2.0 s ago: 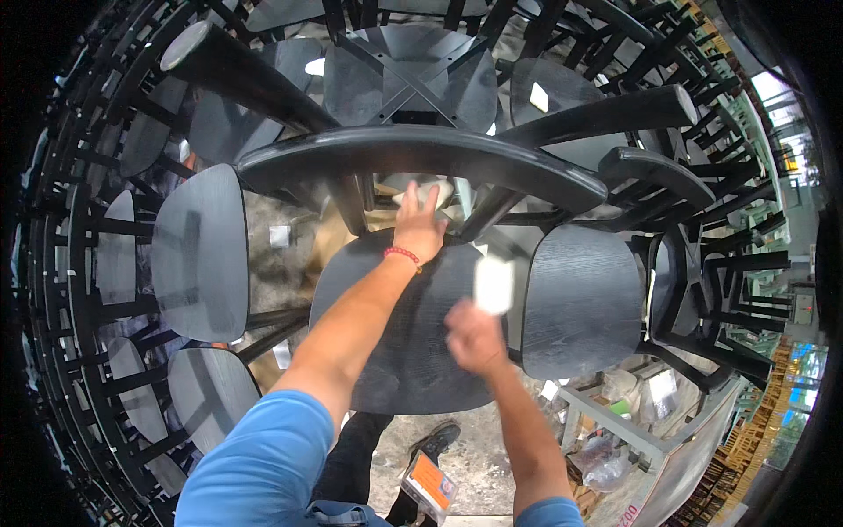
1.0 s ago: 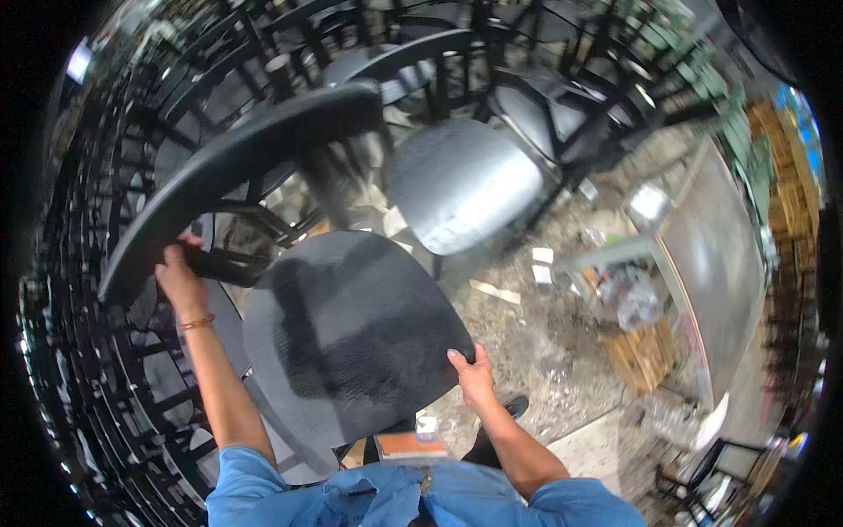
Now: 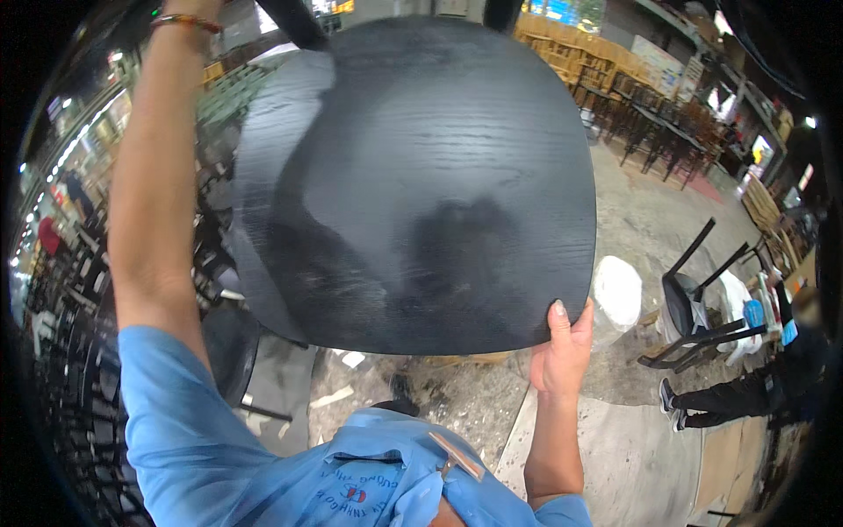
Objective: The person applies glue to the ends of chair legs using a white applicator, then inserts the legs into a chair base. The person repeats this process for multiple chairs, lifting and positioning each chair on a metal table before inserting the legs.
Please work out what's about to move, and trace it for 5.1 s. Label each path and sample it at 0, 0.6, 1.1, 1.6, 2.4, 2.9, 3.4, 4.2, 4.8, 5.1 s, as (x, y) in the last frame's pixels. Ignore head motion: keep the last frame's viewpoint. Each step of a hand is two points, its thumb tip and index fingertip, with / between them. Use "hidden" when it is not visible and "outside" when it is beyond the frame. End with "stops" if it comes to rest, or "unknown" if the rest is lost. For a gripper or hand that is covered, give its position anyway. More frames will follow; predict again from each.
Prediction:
black wooden chair: (421, 191) (420, 91) (424, 84) (428, 88) (429, 110) (437, 97) (446, 80) (444, 74) (439, 73) (439, 79)
right hand: (556, 304)/(566, 282) (561, 139)/(554, 136) (533, 107)/(530, 114) (540, 126)/(537, 130) (533, 288)/(536, 289) (470, 230)/(479, 231) (471, 214)/(478, 215) (473, 209)/(480, 211) (472, 203)/(477, 206) (470, 211)/(478, 211)

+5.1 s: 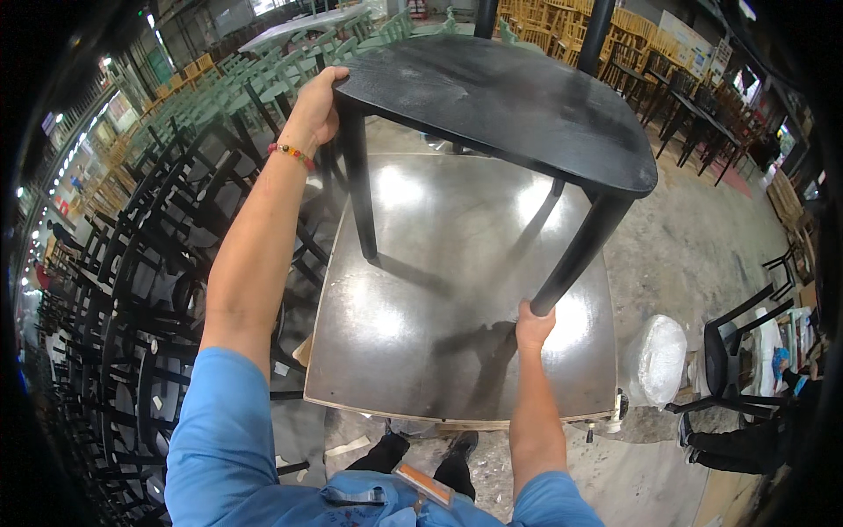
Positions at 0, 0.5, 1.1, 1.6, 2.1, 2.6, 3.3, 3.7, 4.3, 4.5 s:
black wooden chair: (501, 105) (528, 109) (500, 99) (505, 139) (466, 142) (487, 201) (600, 473) (703, 474) (726, 393) (717, 379)
left hand: (345, 67)/(357, 71) (371, 53)/(383, 60) (352, 62)/(365, 67) (317, 136)/(335, 132) (281, 151)/(304, 148) (248, 302)/(260, 273) (363, 113)/(427, 129) unknown
right hand: (525, 299)/(535, 297) (528, 299)/(534, 302) (523, 292)/(531, 293) (555, 328)/(573, 317) (556, 446)/(590, 437) (742, 424)/(740, 359) unknown

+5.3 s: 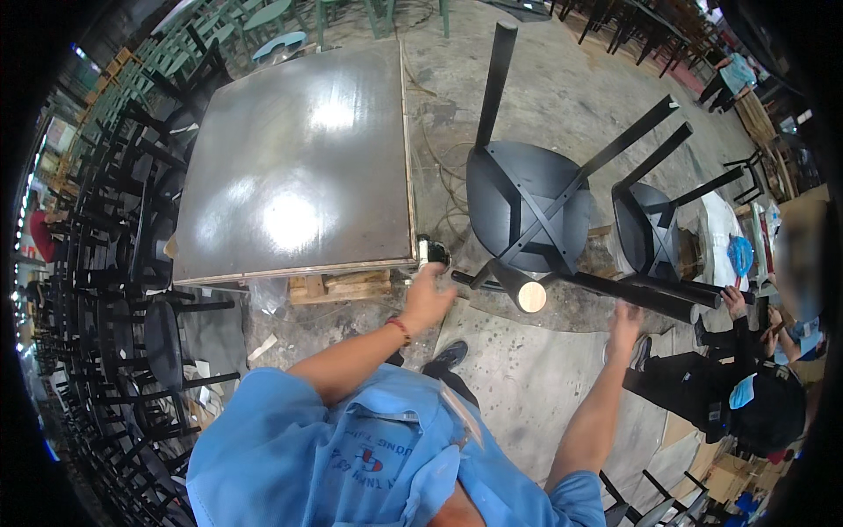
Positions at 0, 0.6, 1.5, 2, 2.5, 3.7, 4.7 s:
black wooden chair: (529, 211) (529, 211) (519, 203) stops
white spray-gun applicator: (425, 257) (456, 316) (600, 292) (595, 300) (582, 302) (607, 285) (607, 317)
left hand: (458, 286)/(443, 267) (447, 331)/(436, 332) (540, 314)/(547, 279) stops
right hand: (620, 303)/(629, 299) (456, 357)/(462, 330) (562, 295)/(574, 282) (560, 309)/(577, 290) (554, 310)/(560, 291) (569, 293)/(586, 280) (557, 314)/(577, 295)

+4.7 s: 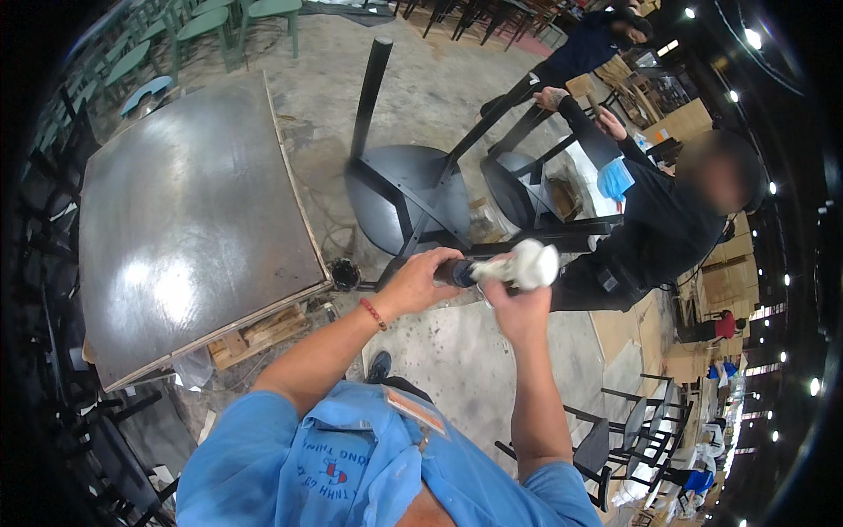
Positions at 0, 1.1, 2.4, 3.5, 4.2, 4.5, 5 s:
black wooden chair: (408, 198) (432, 202) (446, 205) (433, 194) (471, 182) stops
white spray-gun applicator: (527, 265) (516, 251) (616, 229) (587, 99) (608, 145) (611, 178) (573, 76)
left hand: (462, 290)/(460, 257) (452, 272)/(444, 252) (443, 270)/(436, 255) (442, 286)/(433, 265) (514, 85)/(512, 77) (522, 64)/(520, 64) (488, 81)/(483, 69)
right hand: (485, 277)/(496, 257) (494, 282)/(492, 256) (600, 235)/(605, 229) (574, 111)/(578, 112) (599, 156)/(597, 151) (599, 187)/(599, 182) (560, 86)/(560, 84)

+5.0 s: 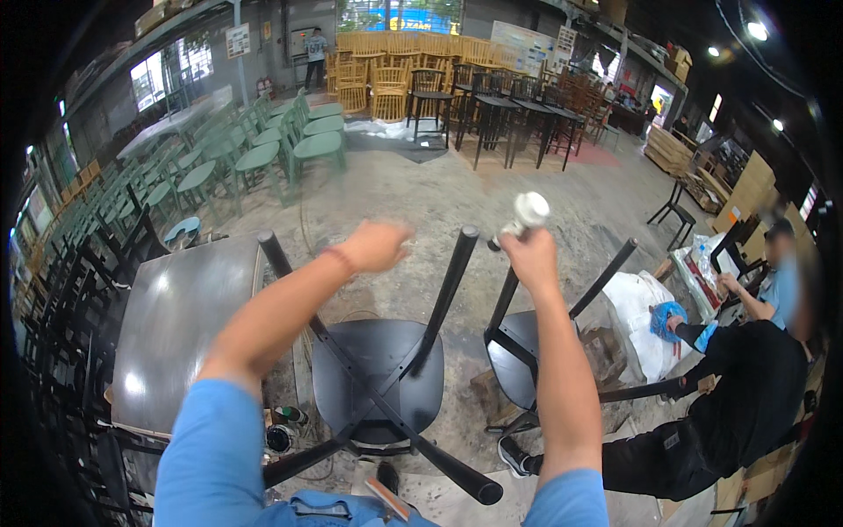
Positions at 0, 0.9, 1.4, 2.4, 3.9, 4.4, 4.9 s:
white spray-gun applicator: (528, 213) (484, 193) (485, 193) (253, 204) (209, 180) (219, 492) (268, 440)
left hand: (400, 259)/(403, 240) (297, 489)/(284, 467) (298, 489)/(285, 468) outside outside outside outside
right hand: (506, 238)/(513, 232) (479, 216)/(490, 213) (479, 216)/(489, 216) (270, 225)/(279, 213) (252, 180)/(255, 159) (247, 472)/(247, 459) (291, 433)/(297, 429)

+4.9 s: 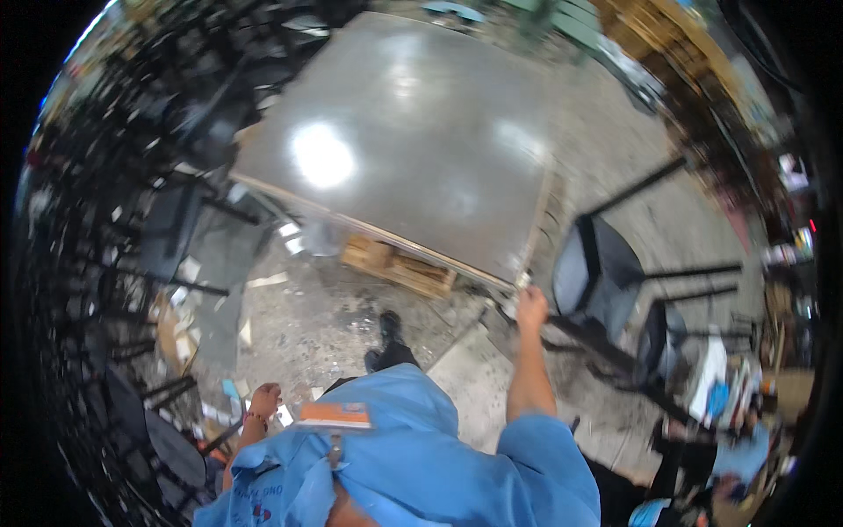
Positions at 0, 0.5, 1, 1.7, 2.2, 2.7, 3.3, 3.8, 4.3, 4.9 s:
black wooden chair: (169, 231) (169, 231) (169, 231) (167, 246) (105, 310) (77, 421) (288, 85) outside outside outside
left hand: (283, 382)/(284, 379) (236, 350)/(238, 350) (126, 241)/(130, 248) (100, 237)/(107, 232) unknown
right hand: (522, 290)/(526, 288) (477, 269)/(480, 272) (277, 295)/(287, 295) (207, 251)/(212, 260) (188, 343)/(185, 345) (245, 421)/(243, 382) (379, 286)/(399, 244) (540, 10)/(518, 8) (596, 39)/(582, 44) (487, 164)/(485, 168)

